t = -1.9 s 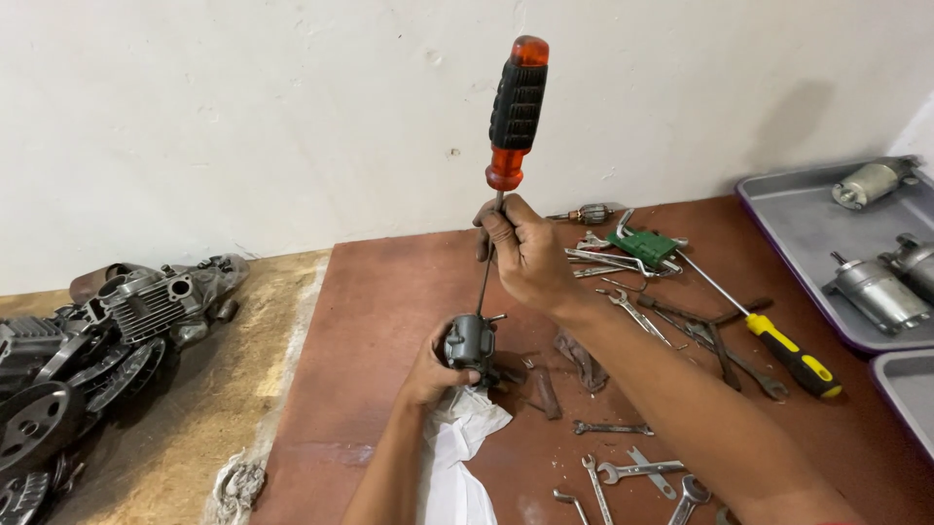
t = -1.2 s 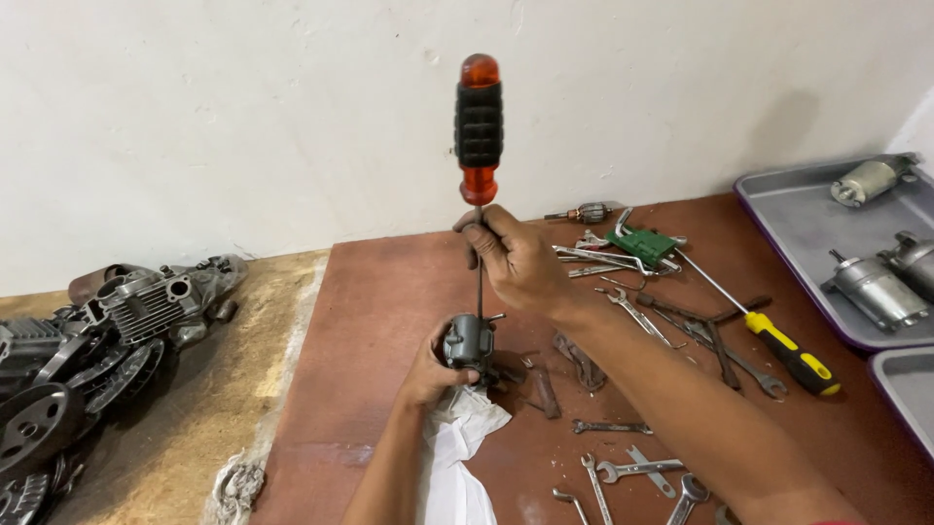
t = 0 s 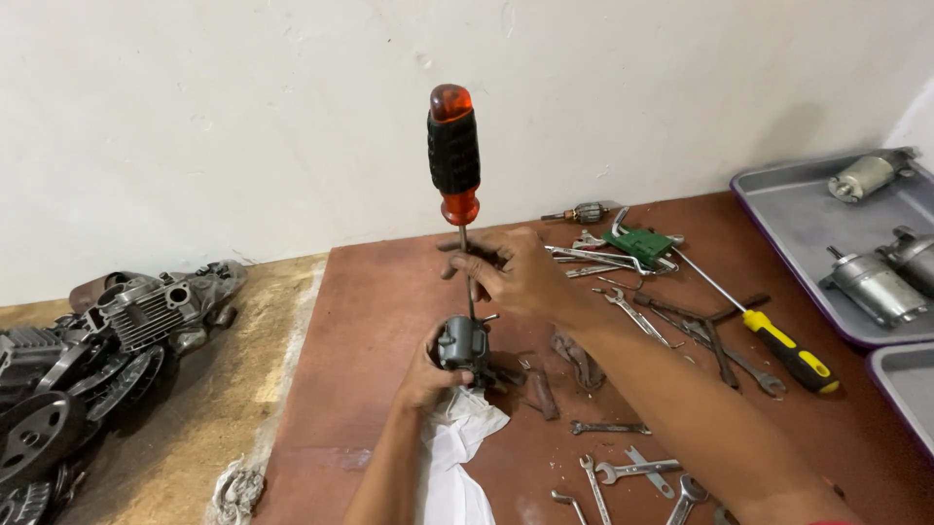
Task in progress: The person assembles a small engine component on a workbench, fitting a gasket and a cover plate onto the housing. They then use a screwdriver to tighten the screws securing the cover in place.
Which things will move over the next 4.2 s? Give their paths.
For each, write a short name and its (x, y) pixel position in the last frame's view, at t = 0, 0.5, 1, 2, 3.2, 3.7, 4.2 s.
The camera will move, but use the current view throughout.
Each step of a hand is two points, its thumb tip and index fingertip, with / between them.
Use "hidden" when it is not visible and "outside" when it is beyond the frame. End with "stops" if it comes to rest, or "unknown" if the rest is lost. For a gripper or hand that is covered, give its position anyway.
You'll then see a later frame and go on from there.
red and black screwdriver: (460, 206) (445, 215) (415, 218) (411, 226) (445, 187) (433, 196) (422, 188)
left hand: (470, 378)/(466, 319) (469, 378)/(466, 320) (474, 381)/(470, 319) (466, 360)/(462, 309) (451, 360)/(465, 311) stops
right hand: (453, 264)/(442, 248) (448, 273)/(450, 263) (445, 276)/(432, 262) (433, 270)/(433, 263) (458, 243)/(445, 239) stops

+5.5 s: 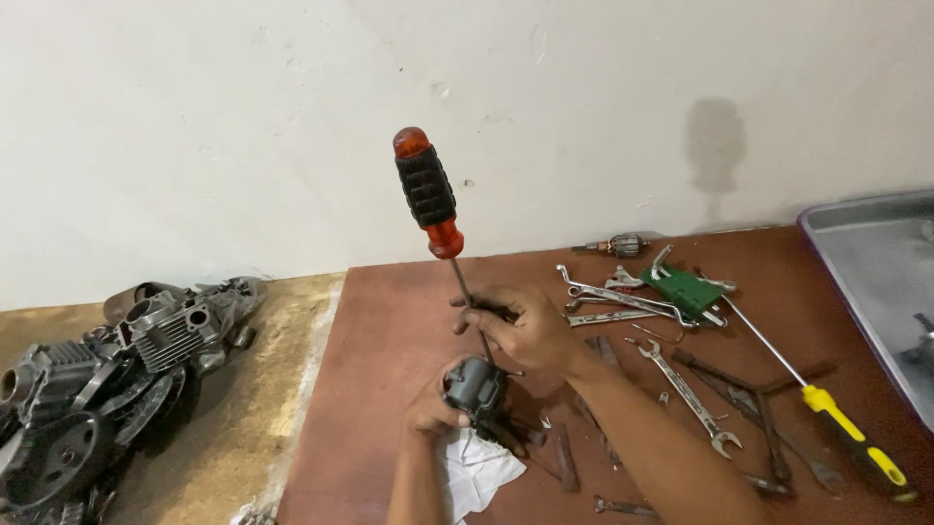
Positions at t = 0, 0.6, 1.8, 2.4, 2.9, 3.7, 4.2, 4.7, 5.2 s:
red and black screwdriver: (444, 239) (440, 256) (444, 256) (430, 263) (442, 241) (440, 256) (419, 306) (403, 314) (398, 316)
right hand: (465, 322)/(458, 311) (466, 330)/(460, 319) (463, 331)/(460, 321) (461, 334)/(456, 323) (470, 322)/(466, 321) (454, 348)/(450, 350) (447, 370)/(438, 366) (443, 375)/(438, 368) (437, 380)/(438, 372)

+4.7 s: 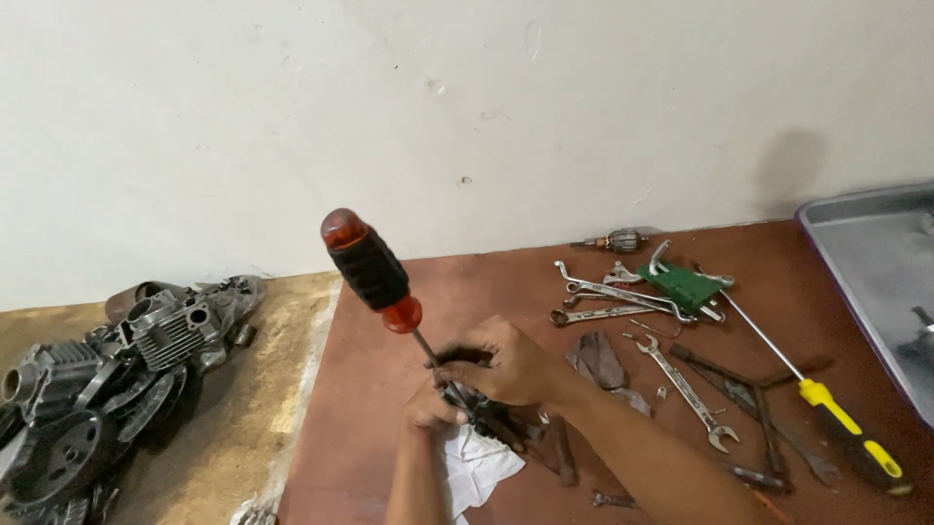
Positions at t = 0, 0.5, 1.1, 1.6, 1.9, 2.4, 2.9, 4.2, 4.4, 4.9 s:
red and black screwdriver: (400, 314) (394, 316) (390, 312) (381, 328) (397, 316) (381, 323) (398, 315) (390, 306) (396, 305) (492, 215)
gray metal engine component housing: (471, 401) (470, 402) (469, 402) (471, 405) (470, 404) (472, 405) (471, 405) (474, 402) (473, 399) (484, 385)
left hand: (460, 422)/(478, 368) (458, 422)/(477, 369) (455, 419)/(470, 369) (460, 422)/(477, 371) (461, 417)/(476, 365) (462, 422)/(477, 360) (462, 423)/(476, 357) (463, 416)/(477, 358) (468, 417)/(478, 345) (482, 409)/(495, 347)
right hand: (440, 375)/(435, 367) (434, 380)/(435, 371) (432, 382)/(427, 373) (432, 387)/(427, 382) (436, 389)/(431, 379) (434, 386)/(434, 379) (435, 387)/(439, 381) (436, 383)/(436, 377) (439, 379)/(441, 374) (466, 324)/(456, 325)

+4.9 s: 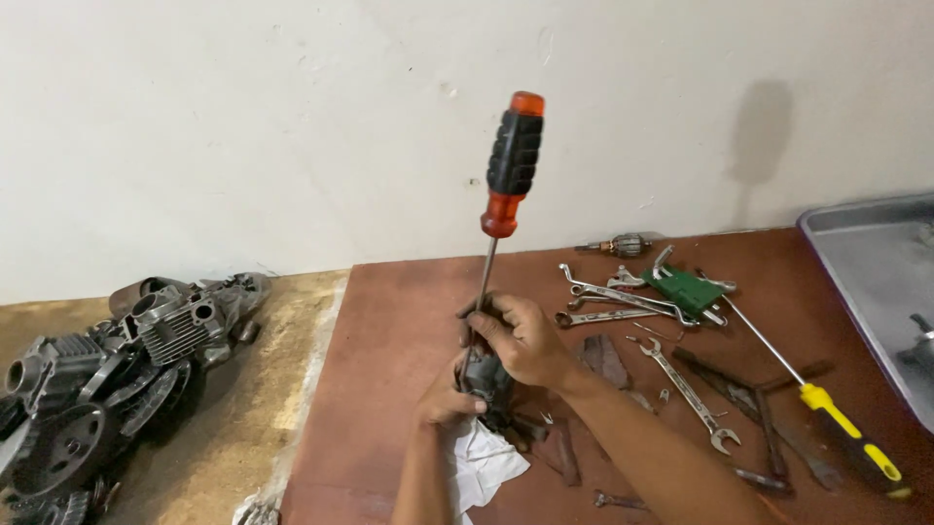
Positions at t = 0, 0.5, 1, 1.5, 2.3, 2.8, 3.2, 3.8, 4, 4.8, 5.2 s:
red and black screwdriver: (501, 214) (498, 203) (504, 202) (500, 204) (484, 228) (471, 219) (485, 218) (468, 218) (463, 224) (489, 235) (475, 230)
gray metal engine component housing: (486, 384) (496, 379) stops
left hand: (484, 407)/(497, 347) (499, 403)/(508, 347) stops
right hand: (473, 320)/(462, 321) (480, 308)/(470, 308) (486, 306)/(476, 305) (482, 310)/(475, 307) (474, 319)/(469, 308) (477, 316)/(467, 318) (475, 315)/(465, 315) (480, 317)/(467, 304) (478, 318)/(468, 311) (478, 318)/(474, 311) (481, 318)/(470, 318)

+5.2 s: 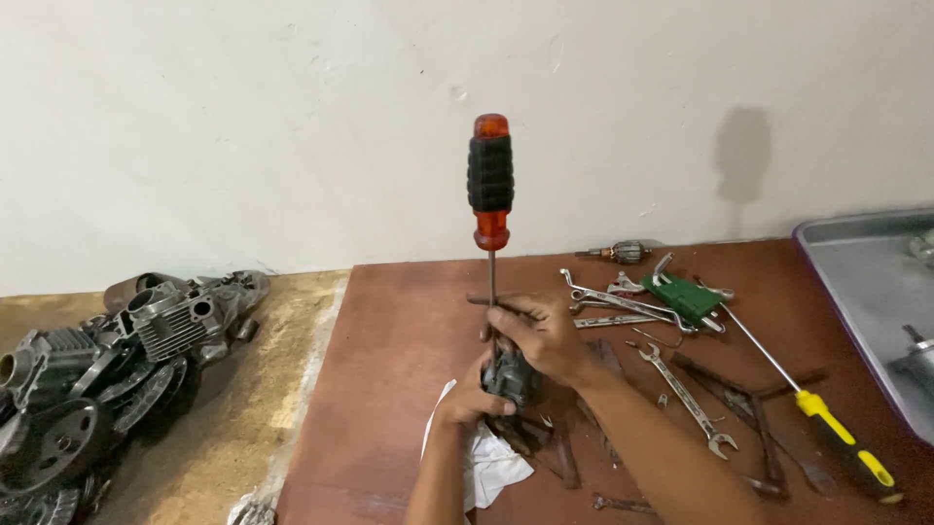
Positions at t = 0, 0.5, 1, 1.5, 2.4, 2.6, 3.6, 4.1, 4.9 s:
red and black screwdriver: (490, 230) (498, 228) (480, 228) (500, 236) (499, 226) (492, 224) (559, 209) (548, 220) (535, 245)
gray metal engine component housing: (506, 382) (506, 381) (506, 381) (502, 381) (503, 379) (502, 381) (498, 402) (498, 408) (501, 409)
left hand: (506, 409)/(519, 350) (505, 407)/(518, 348) (505, 405)/(517, 356) (502, 403)/(514, 347) (499, 404)/(514, 344) (500, 403)/(516, 348) (476, 432)/(510, 370) (478, 442)/(521, 376) (482, 442)/(522, 380)
right hand: (493, 318)/(482, 317) (491, 317)/(481, 311) (488, 317)/(480, 312) (489, 323)/(476, 308) (489, 315)/(477, 313) (486, 315)/(480, 313) (529, 305)/(520, 287) (526, 315)/(515, 297) (516, 326)/(503, 313)

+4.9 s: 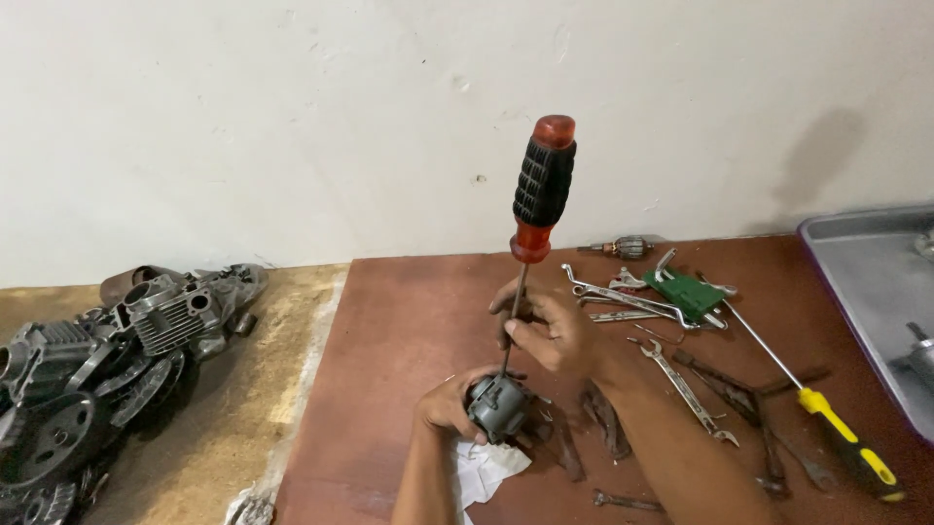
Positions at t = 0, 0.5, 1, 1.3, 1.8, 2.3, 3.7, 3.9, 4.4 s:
red and black screwdriver: (531, 242) (479, 302) (499, 270) (485, 265) (479, 274) (467, 251) (499, 241) (489, 235) (484, 226)
right hand: (513, 325)/(499, 311) (484, 351)/(483, 342) (484, 337)/(474, 325) (483, 334)/(478, 320) (482, 337)/(479, 322) (480, 327)/(482, 321) (480, 321)/(471, 306) (486, 317)/(477, 313) (477, 317)/(484, 276)

